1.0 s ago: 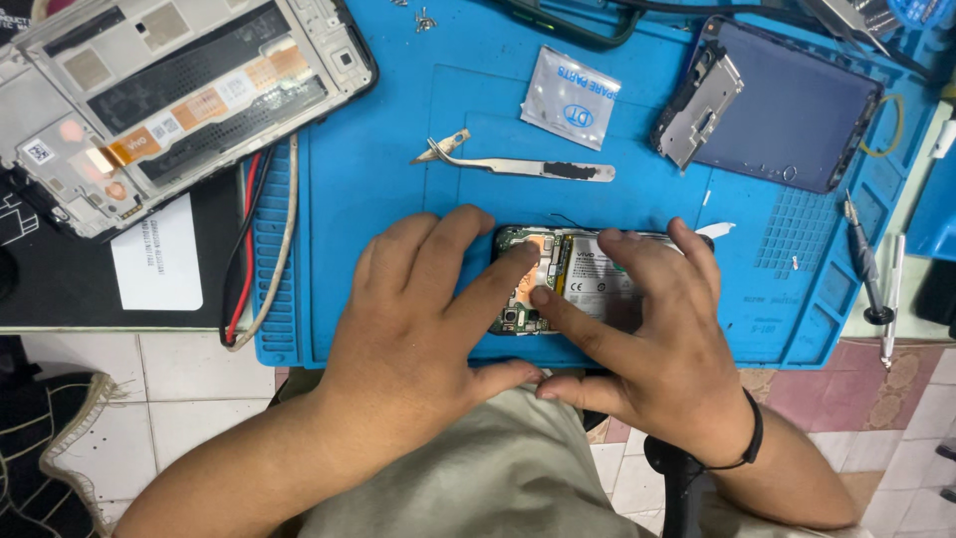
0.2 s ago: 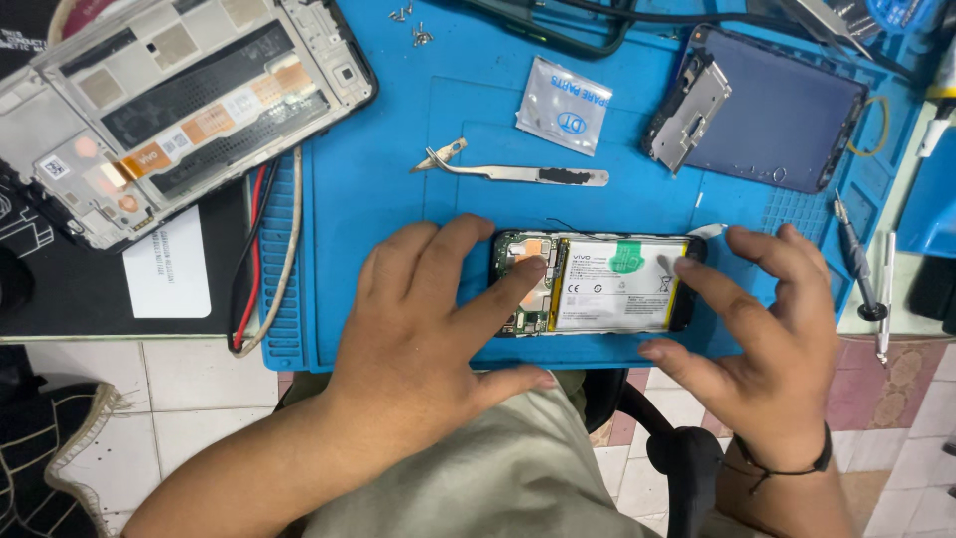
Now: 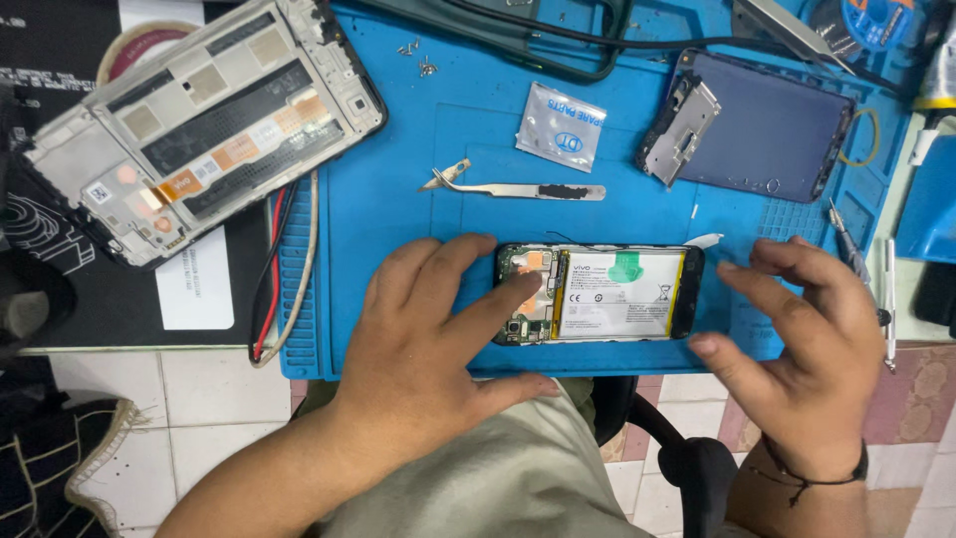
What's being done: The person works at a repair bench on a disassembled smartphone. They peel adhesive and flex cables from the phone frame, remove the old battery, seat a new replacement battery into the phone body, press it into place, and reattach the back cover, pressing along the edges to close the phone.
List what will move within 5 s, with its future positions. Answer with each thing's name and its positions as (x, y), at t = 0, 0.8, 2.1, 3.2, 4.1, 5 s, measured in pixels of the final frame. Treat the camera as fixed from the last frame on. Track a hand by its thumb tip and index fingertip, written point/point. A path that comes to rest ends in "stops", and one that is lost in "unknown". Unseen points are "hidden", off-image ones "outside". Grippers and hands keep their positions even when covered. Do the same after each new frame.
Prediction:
left hand: (544, 394)/(530, 281) (529, 379)/(508, 273) (538, 368)/(517, 263) (476, 358)/(444, 258) (430, 337)/(396, 241) (371, 220)/(309, 135)
right hand: (688, 332)/(738, 273) (818, 249)/(813, 281) (732, 277)/(740, 302) (696, 273)/(712, 292) (686, 483)/(659, 462) (523, 304)/(536, 282)

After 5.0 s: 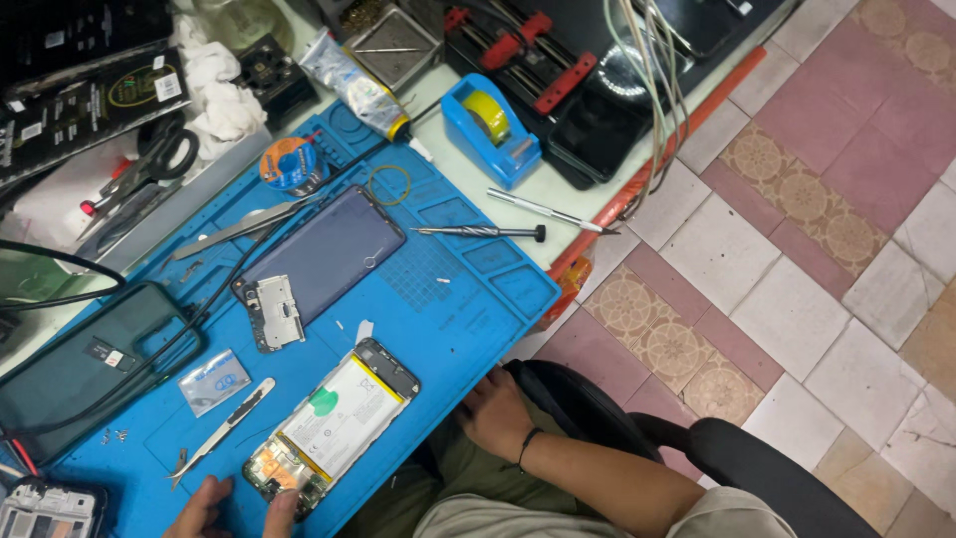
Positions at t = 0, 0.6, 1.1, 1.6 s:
left hand: (281, 473)/(190, 471) outside outside unknown
right hand: (456, 406)/(449, 383) (514, 500)/(513, 478) (555, 516)/(552, 503) (759, 238)/(737, 254)

